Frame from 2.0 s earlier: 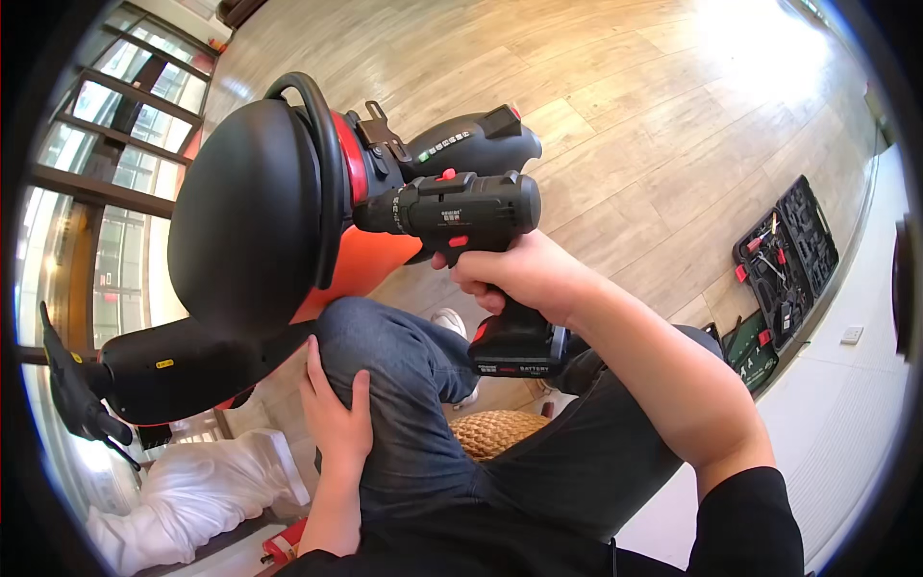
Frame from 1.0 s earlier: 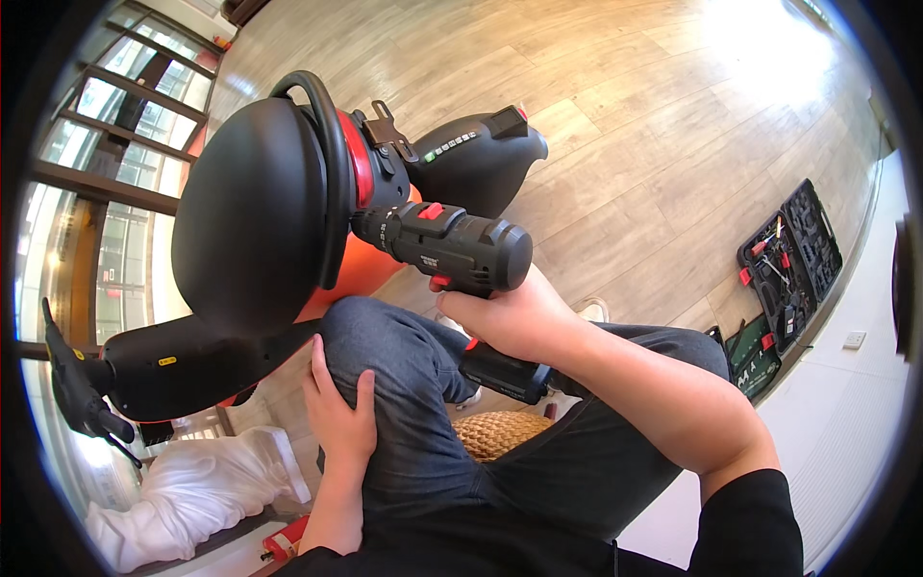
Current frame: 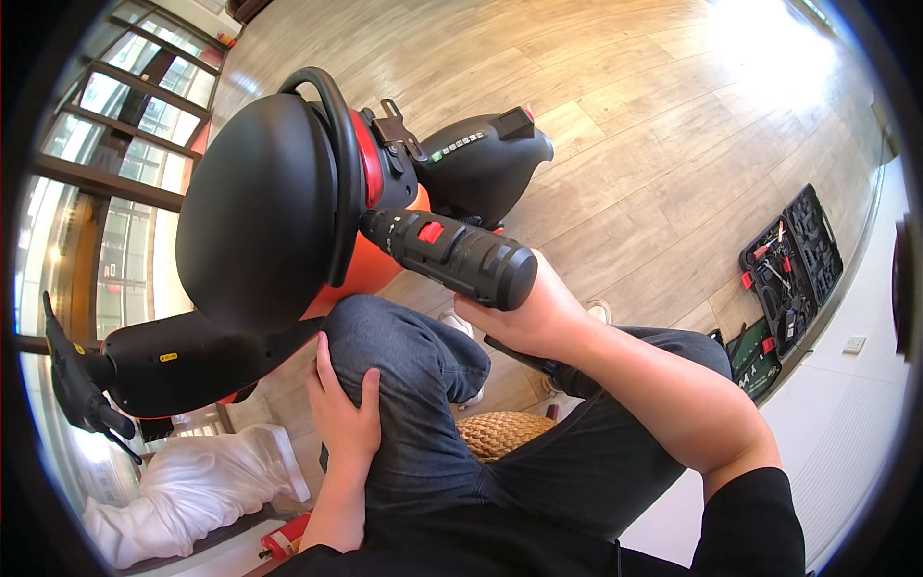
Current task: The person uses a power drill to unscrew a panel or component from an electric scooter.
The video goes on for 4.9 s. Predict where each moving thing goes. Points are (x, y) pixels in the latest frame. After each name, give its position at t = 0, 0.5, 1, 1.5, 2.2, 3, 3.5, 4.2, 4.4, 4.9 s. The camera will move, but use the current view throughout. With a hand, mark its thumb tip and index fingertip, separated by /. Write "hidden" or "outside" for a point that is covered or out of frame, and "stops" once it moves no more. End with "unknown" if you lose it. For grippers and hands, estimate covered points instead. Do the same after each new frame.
black and red cordless drill: (461, 260) (523, 246) (522, 228) (527, 231) (483, 245) (476, 250) (478, 247) (477, 244) (479, 244) (469, 251)
right hand: (459, 307)/(457, 281) (504, 295)/(499, 276) (477, 252)/(485, 264) (494, 271)/(492, 253) (465, 284)/(458, 264) (459, 293)/(449, 274) (460, 289)/(452, 275) (461, 287)/(451, 272) (462, 287)/(451, 275) (461, 287)/(447, 259)

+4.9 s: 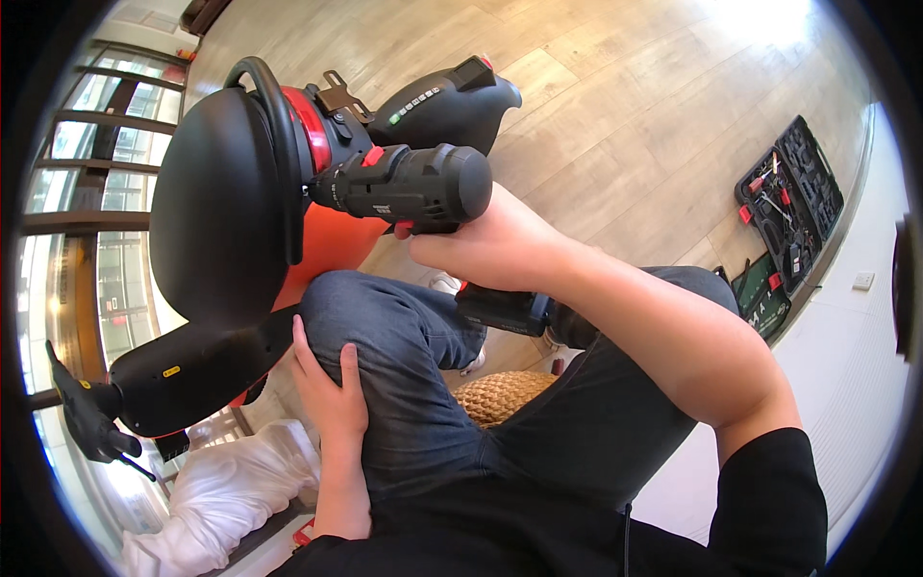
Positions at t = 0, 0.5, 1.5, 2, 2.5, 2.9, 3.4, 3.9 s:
black and red cordless drill: (423, 205) (438, 204) (430, 202) (421, 222) (421, 230) (419, 230) (424, 221) (423, 217)
left hand: (350, 346)/(297, 318) (351, 343)/(300, 314) (346, 344)/(294, 316) (348, 347)/(295, 320) (348, 347)/(296, 319) (348, 348)/(296, 319) (348, 347)/(299, 319) (343, 247)/(371, 230)
right hand: (418, 244)/(401, 218) (426, 254)/(412, 242) (410, 252)/(402, 237) (410, 268)/(400, 249) (407, 280)/(400, 262) (406, 276)/(399, 255) (407, 268)/(403, 257) (408, 265)/(399, 253)

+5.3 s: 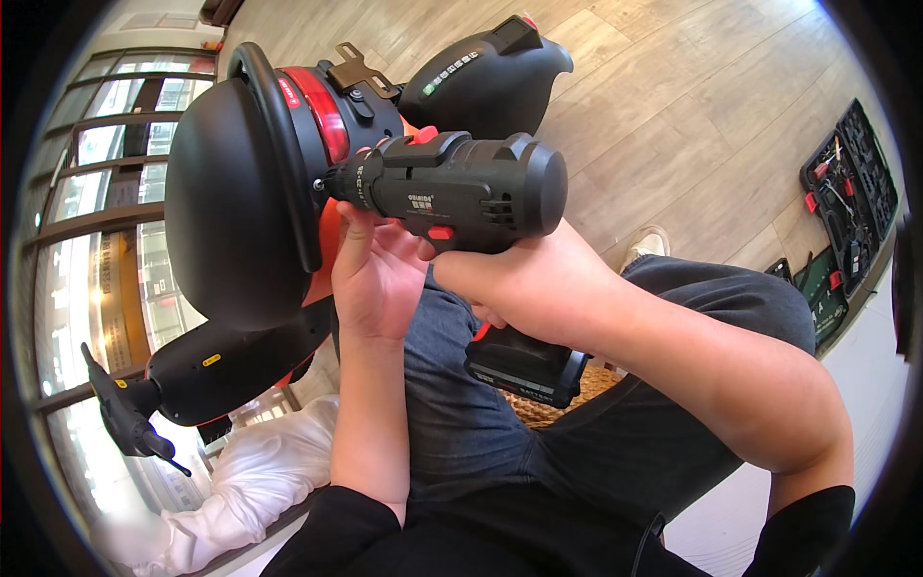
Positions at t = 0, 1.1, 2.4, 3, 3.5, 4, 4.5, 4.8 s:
black and red cordless drill: (461, 206) (447, 219) (443, 215) (446, 217) (445, 217) (443, 220) (440, 212) (442, 209)
left hand: (336, 208)/(367, 160) (351, 210)/(367, 149) (314, 259)/(295, 238) (318, 257)/(296, 237) (326, 258)/(307, 242) (439, 245)/(462, 252) (439, 234)/(454, 248) (412, 255)/(423, 255)
right hand: (439, 269)/(429, 238) (459, 258)/(462, 228) (460, 271)/(458, 240) (459, 276)/(456, 240) (462, 271)/(454, 237) (451, 271)/(458, 253) (452, 270)/(451, 241) (456, 264)/(454, 239)

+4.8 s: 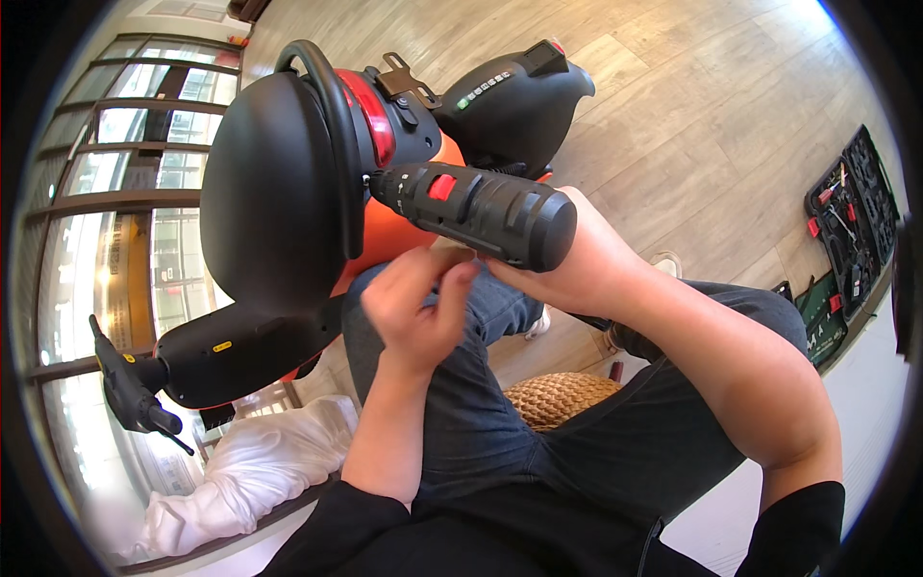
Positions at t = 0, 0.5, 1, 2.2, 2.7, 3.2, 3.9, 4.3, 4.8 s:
black and red cordless drill: (477, 212) (490, 209) (484, 213) (486, 218) (488, 216) (491, 214) (494, 213) stops
left hand: (448, 251)/(456, 253) (338, 239)/(325, 228) unknown

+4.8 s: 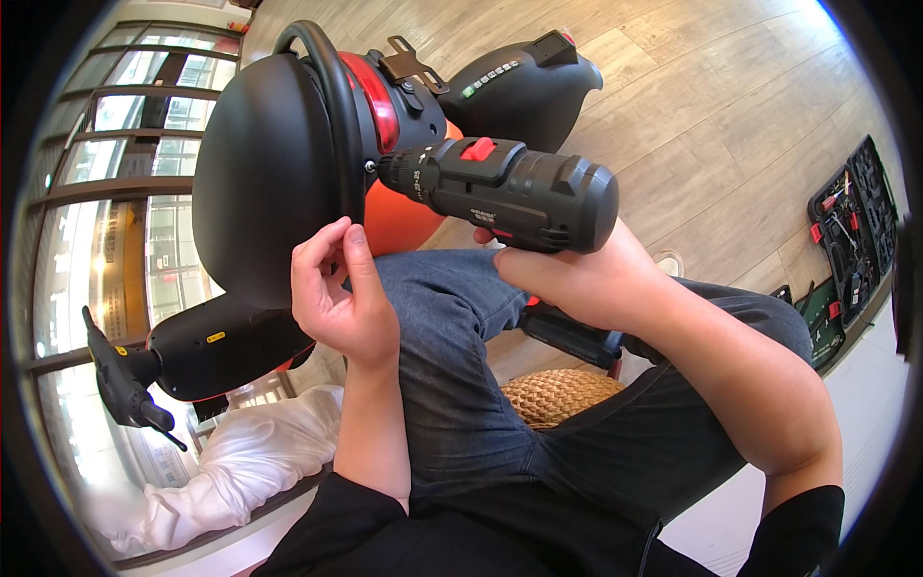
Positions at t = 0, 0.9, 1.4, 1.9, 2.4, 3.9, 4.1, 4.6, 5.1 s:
black and red cordless drill: (511, 203) (577, 126) (575, 120) (574, 123) (574, 122) (605, 97) (630, 68) (628, 74) (581, 132)
small silver screw: (371, 166) hidden hidden hidden hidden (436, 312) hidden hidden hidden
left hand: (351, 231)/(343, 221) (365, 172)/(367, 169) (368, 151)/(360, 155) (370, 163)/(366, 163) (369, 145)/(368, 129) (425, 291)/(439, 299) (464, 271)/(471, 269) (509, 266)/(513, 267) (501, 256)/(503, 261)
right hand: (508, 265)/(493, 231) (551, 176)/(541, 155) (550, 163)/(539, 136) (549, 161)/(542, 143) (549, 165)/(537, 141) (578, 129)/(573, 106) (601, 98)/(605, 93) (601, 100)/(613, 107) (565, 156)/(558, 158)

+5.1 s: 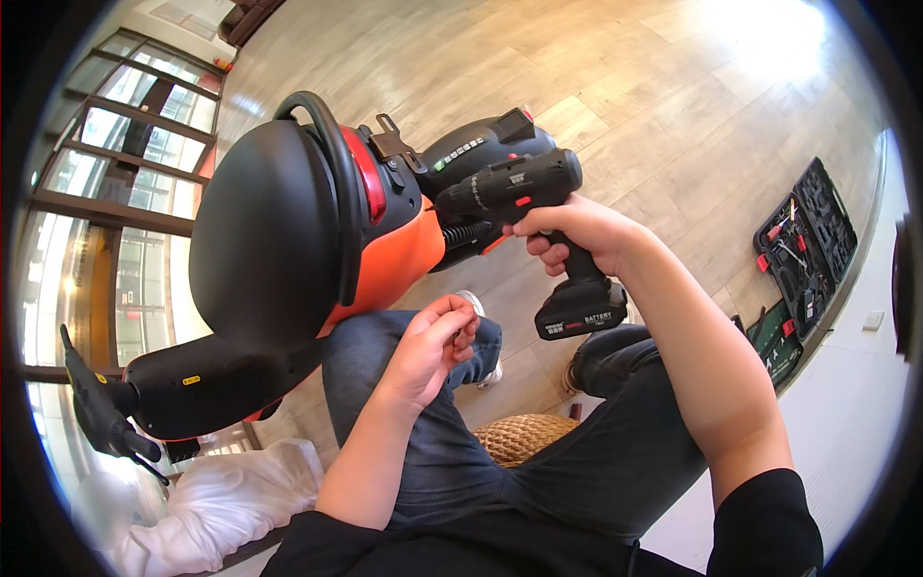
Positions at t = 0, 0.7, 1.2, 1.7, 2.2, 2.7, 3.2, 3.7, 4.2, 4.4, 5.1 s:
black and red cordless drill: (534, 206) (522, 194) (520, 193) (520, 189) (518, 190) (520, 191) (555, 236) (528, 245) (533, 215) (533, 210) (527, 209)
small silver screw: hidden hidden hidden hidden hidden (472, 336) (463, 323) (454, 311) (446, 298) (433, 302) hidden
left hand: (468, 312)/(469, 316) (469, 320)/(472, 324) (469, 320)/(472, 325) (471, 322)/(475, 327) (471, 323)/(476, 328) (476, 329)/(481, 317) (406, 296)/(410, 275) (433, 315)/(436, 280) (451, 302)/(450, 279) (436, 306)/(436, 280) (361, 228)/(382, 204)
right hand: (521, 227)/(515, 228) (506, 216)/(499, 224) (505, 216)/(498, 223) (506, 208)/(500, 219) (506, 211)/(501, 221) (503, 213)/(502, 220) (542, 262)/(540, 260) (505, 271)/(507, 273) (506, 231)/(502, 243) (509, 229)/(509, 242) (504, 244)/(504, 233)

